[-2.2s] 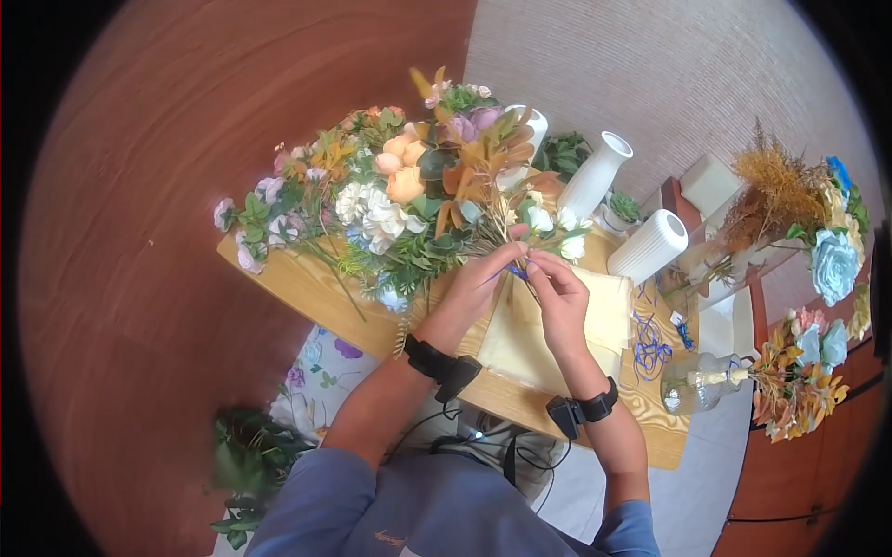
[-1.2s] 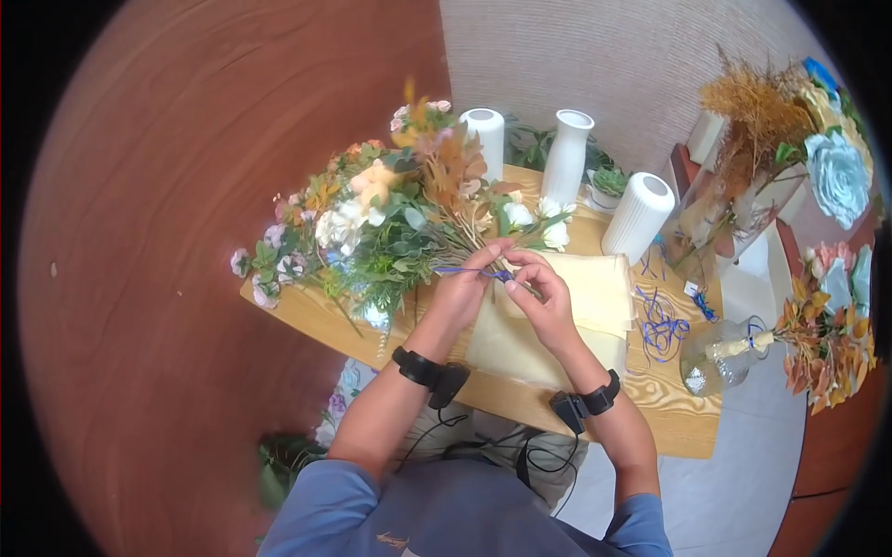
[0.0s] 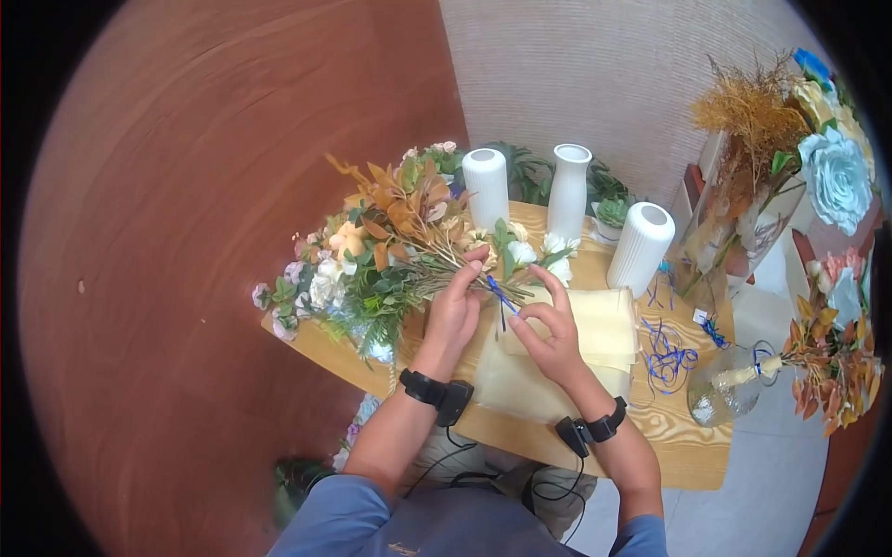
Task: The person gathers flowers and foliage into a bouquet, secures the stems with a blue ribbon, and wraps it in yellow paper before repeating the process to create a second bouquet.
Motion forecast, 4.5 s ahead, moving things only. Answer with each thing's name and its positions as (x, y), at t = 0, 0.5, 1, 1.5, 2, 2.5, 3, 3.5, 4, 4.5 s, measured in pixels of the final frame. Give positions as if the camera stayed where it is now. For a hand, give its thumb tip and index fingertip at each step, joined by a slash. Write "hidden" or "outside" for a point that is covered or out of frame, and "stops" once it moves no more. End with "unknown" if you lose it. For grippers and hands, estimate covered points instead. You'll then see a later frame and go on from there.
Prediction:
blue ribbon: (499, 292) (488, 284) (495, 282) (627, 320) (668, 354) hidden hidden hidden hidden hidden
blue flower sprig with ferns: (376, 309) (376, 335) (334, 320) (324, 326) (326, 313) (329, 313) (354, 312) (384, 282) (391, 262) (354, 263)
white flower bunch: (337, 285) (339, 316) (307, 302) (290, 292) (299, 278) (302, 280) (354, 274) (455, 213) (473, 196) (517, 170)
orange leaf sprig: (404, 209) (394, 221) (345, 221) (351, 220) (381, 214) (373, 224) (434, 220) (501, 183) (559, 184) (628, 198)
peach flower bunch: (351, 244) (337, 264) (308, 257) (298, 242) (315, 228) (320, 233) (374, 227) (447, 184) (487, 159) (559, 159)
purple flower bunch: (382, 187) (364, 188) (333, 192) (336, 185) (365, 177) (365, 185) (422, 187) hidden hidden hidden
left hand: (475, 265)/(482, 250) (469, 262)/(474, 247) (421, 255)/(422, 246) (408, 268)/(413, 259) (411, 269)/(420, 266) (419, 273)/(428, 273) (464, 284)/(477, 285) (503, 296)/(505, 302) (503, 297)/(512, 303) (458, 286)/(467, 295)
right hand: (513, 321)/(521, 319) (506, 320)/(514, 318) (559, 294)/(557, 294) (660, 273)/(659, 282) (693, 332)/(700, 339) (670, 338)/(685, 332) (469, 331)/(485, 310) (490, 321)/(489, 330) (508, 308)/(500, 311) (530, 293)/(524, 296)

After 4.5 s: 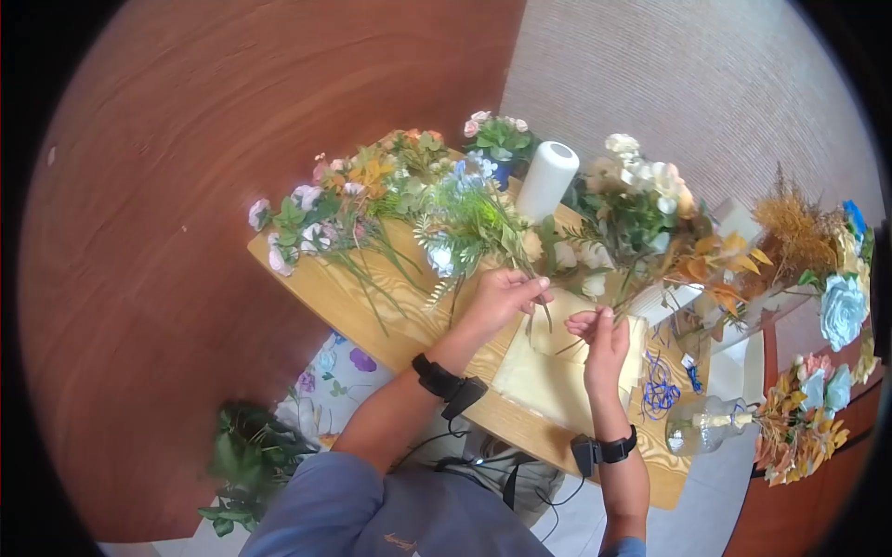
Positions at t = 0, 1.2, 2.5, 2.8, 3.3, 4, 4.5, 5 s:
blue flower sprig with ferns: (467, 223) (432, 226) (433, 236) stops
white flower bunch: (634, 195) (632, 190) (424, 161) (436, 171) (499, 175) (545, 209) (521, 216) (516, 241)
orange leaf sprig: (718, 265) (714, 276) (708, 295) (702, 292) (715, 302) (725, 318) (729, 313) (704, 287)
peach flower bunch: (676, 206) (682, 214) (662, 229) (654, 229) (670, 237) (692, 252) (695, 249) (654, 225)
purple flower bunch: hidden hidden hidden (639, 221) (653, 229) (677, 236) (683, 233) (638, 212)
left hand: (541, 279)/(543, 290) (462, 286)/(453, 302) (475, 252)/(479, 254) (444, 250)/(454, 250) (493, 260)/(496, 260) (510, 272)/(508, 269) (514, 276)/(520, 284) (584, 305)/(580, 308)
right hand: (609, 308)/(595, 308) (615, 316)/(599, 316) (611, 318)/(597, 324) (607, 323)/(594, 328) (621, 332)/(609, 335) (635, 339)/(622, 343) (636, 337)/(623, 339) (606, 329)/(593, 328)

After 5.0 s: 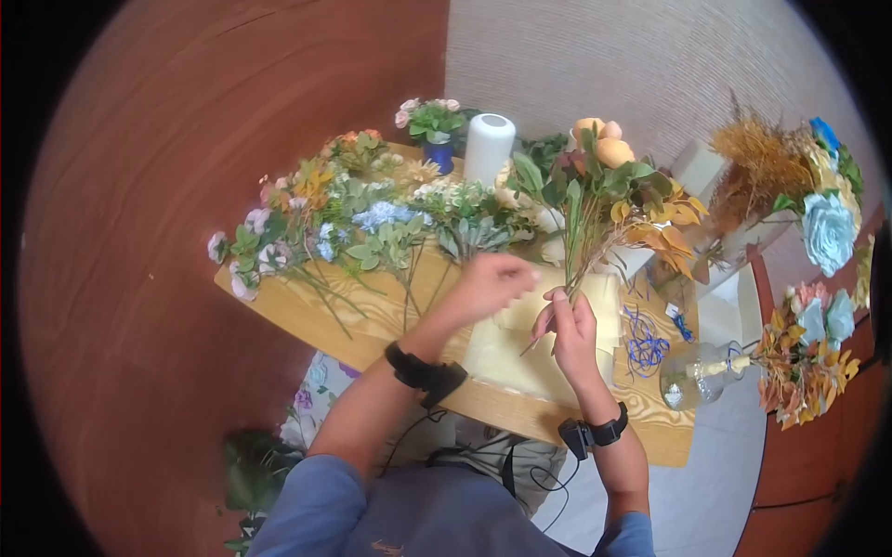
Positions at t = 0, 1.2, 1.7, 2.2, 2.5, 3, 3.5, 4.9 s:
orange leaf sprig: (662, 230) (601, 214) (268, 206) (283, 229) (270, 267) (280, 264) (277, 266) (271, 271)
peach flower bunch: (592, 174) (537, 181) (522, 178) (520, 180) (548, 172) (529, 177) (544, 168) (465, 192)
purple flower bunch: (571, 164) hidden (576, 181) (564, 180) (587, 186) (572, 182) (587, 180) (561, 150)
left hand: (531, 272)/(530, 276) (507, 272)/(516, 267) (316, 260)/(326, 254) (344, 266)/(349, 276) (347, 271)/(341, 283) (345, 279)/(340, 282) (347, 276)/(341, 281) (475, 283)/(484, 293)
right hand: (560, 293)/(547, 295) (542, 280)/(536, 288) (533, 281)/(527, 287) (537, 284)/(521, 288) (542, 283)/(524, 285) (539, 289)/(523, 290) (542, 289)/(522, 290) (559, 266)/(535, 265)

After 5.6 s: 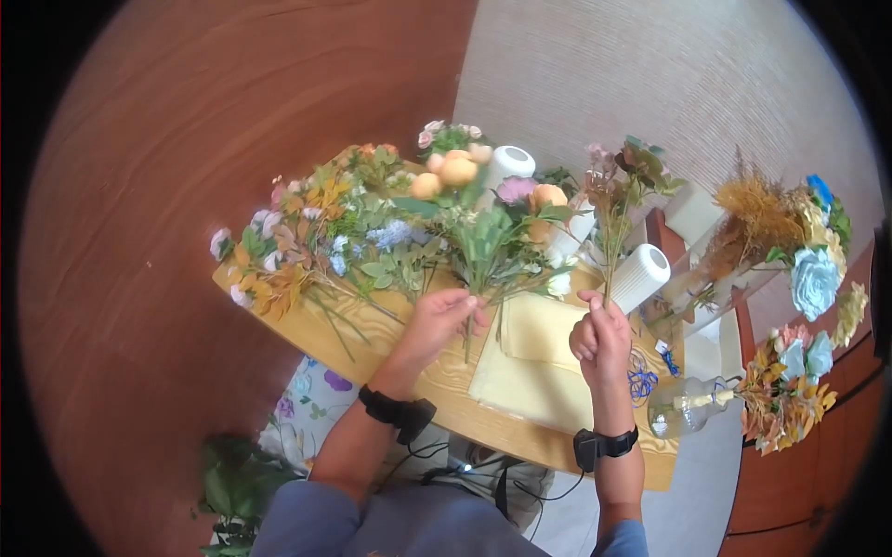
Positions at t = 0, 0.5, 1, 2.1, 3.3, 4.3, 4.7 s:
peach flower bunch: (467, 206) (505, 202) (511, 224) (393, 200) (400, 194) stops
purple flower bunch: (613, 188) (622, 208) (647, 228) (606, 210) (515, 187) (318, 155) (300, 149)
left hand: (475, 302)/(483, 306) (494, 311)/(503, 311) (508, 335)/(519, 339) (412, 259)/(403, 262) (484, 297)/(485, 294) (378, 245)/(385, 252) (322, 210)/(323, 222)
right hand: (600, 299)/(581, 295) (591, 303)/(574, 297) (619, 295)/(605, 291) (600, 318)/(579, 309) (529, 317)/(519, 303) (487, 330)/(500, 298) (515, 336)/(528, 305)

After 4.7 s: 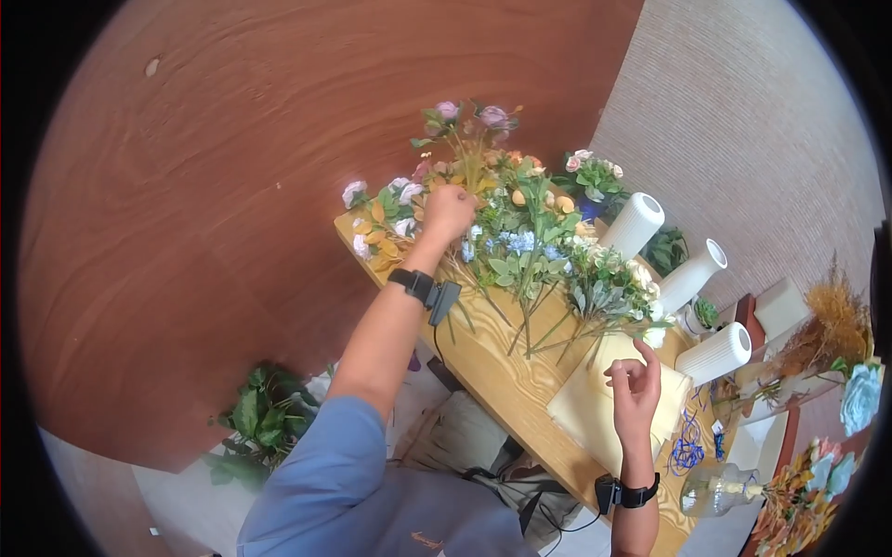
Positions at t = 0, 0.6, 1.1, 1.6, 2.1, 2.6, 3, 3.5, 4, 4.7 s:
purple flower bunch: (467, 135) (416, 157) (399, 186) (409, 187) stops
left hand: (474, 197)/(472, 208) (454, 203)/(454, 213) (450, 205)/(445, 207) (490, 227)/(463, 201) (575, 342)/(565, 340) (570, 337)/(562, 334) (592, 352)/(579, 344) (600, 374)/(597, 363) (598, 376)/(597, 367) (603, 379)/(602, 376)
right hand: (617, 366)/(634, 342) (626, 374)/(641, 351) (624, 379)/(636, 359) (631, 402)/(637, 393) (616, 413)/(628, 396) (617, 414)/(625, 411) (615, 413)/(623, 408) (644, 425)/(658, 409) (642, 433)/(650, 423) (648, 440)/(656, 431)

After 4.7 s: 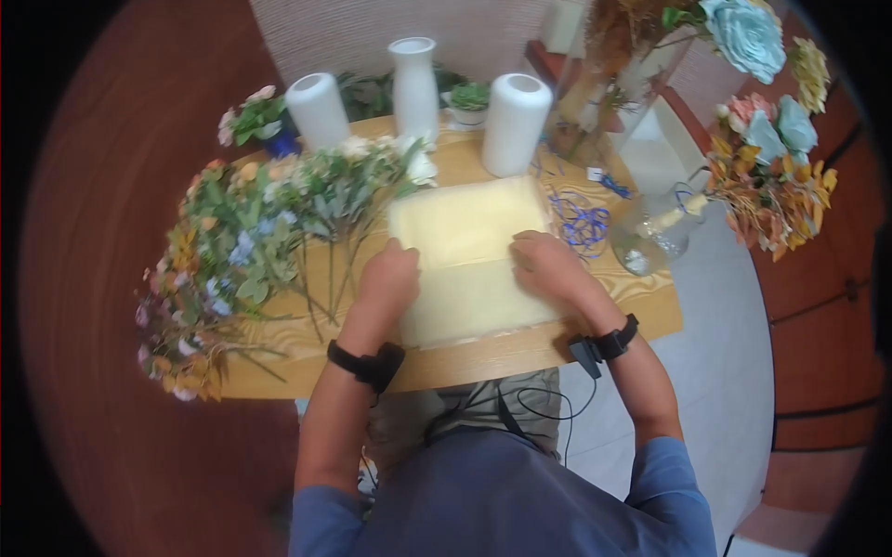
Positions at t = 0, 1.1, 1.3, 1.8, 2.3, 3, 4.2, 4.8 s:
wrapped blue and pink bouquet: (767, 174) (767, 174) (767, 174) (767, 176) (785, 170) hidden (297, 8) (279, 72)
left hand: (413, 269)/(410, 266) (558, 213)/(539, 202) (673, 201)/(660, 182) (699, 204)/(696, 184) (712, 195)/(710, 181) (793, 158)/(787, 142) (379, 161)/(392, 142) (394, 193)/(409, 167)
right hand: (523, 268)/(522, 252) (681, 221)/(685, 209) (712, 223)/(715, 216) (720, 205)/(719, 195) (741, 202)/(735, 189) (827, 180)/(813, 153) (407, 188)/(412, 194) (397, 221)/(387, 229)

